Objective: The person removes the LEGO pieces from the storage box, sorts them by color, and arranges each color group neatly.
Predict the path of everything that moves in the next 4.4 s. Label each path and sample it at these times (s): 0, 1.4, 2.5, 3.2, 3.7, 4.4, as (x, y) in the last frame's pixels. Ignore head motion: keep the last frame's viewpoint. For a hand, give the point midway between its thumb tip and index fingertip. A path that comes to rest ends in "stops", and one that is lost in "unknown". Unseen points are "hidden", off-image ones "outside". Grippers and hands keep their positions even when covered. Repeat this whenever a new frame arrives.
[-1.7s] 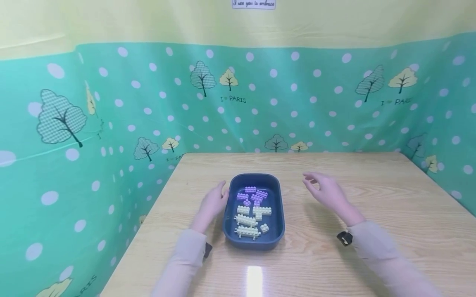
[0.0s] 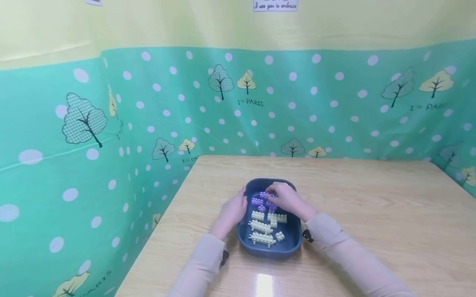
small square purple LEGO brick: (262, 209) (263, 208) (264, 205) (263, 196) (277, 188) (296, 183)
right hand: (263, 196) (260, 211) (258, 206) (260, 196) (274, 189) (294, 184)

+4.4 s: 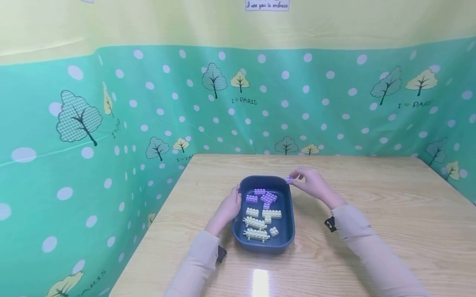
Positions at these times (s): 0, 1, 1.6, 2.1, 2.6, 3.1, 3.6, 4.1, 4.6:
small square purple LEGO brick: (289, 180) (306, 187) (306, 191) (302, 193) stops
right hand: (287, 181) (304, 187) (304, 193) (301, 196) (300, 196) (300, 193) (306, 185) (301, 180) (286, 177)

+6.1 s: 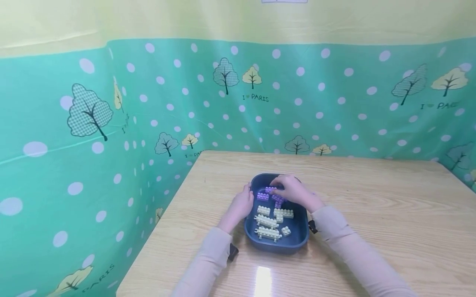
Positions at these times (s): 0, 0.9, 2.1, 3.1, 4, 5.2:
long purple LEGO brick: (263, 196) (263, 196) (266, 201) (266, 198) (281, 184) (316, 182)
right hand: (268, 190) (266, 197) (268, 202) (267, 198) (282, 184) (318, 182)

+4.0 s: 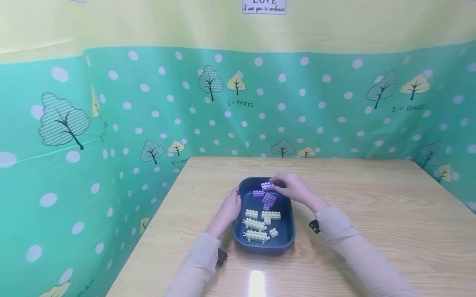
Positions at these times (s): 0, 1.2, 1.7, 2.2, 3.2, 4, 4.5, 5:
long purple LEGO brick: (267, 186) (300, 183) (307, 186) (312, 192) (311, 197) stops
right hand: (268, 186) (302, 183) (310, 186) (314, 192) (312, 198) (311, 198) (312, 197) (312, 185)

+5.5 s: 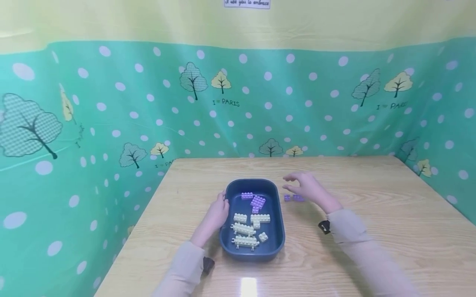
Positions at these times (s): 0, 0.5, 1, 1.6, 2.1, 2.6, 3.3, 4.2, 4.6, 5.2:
right hand: (282, 183) (264, 185) (254, 194) (249, 202) (251, 203) (250, 206) (250, 208) (251, 209) (252, 210) (248, 203)

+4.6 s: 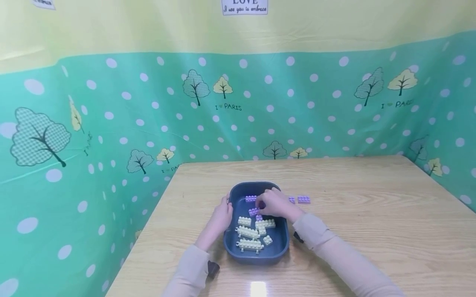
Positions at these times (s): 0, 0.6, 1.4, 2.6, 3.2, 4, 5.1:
long purple LEGO brick: (254, 211) (252, 205) (256, 196) (284, 189) (300, 185) (316, 188) (318, 199)
right hand: (255, 213) (251, 206) (257, 197) (285, 189) (301, 185) (318, 189) (320, 201)

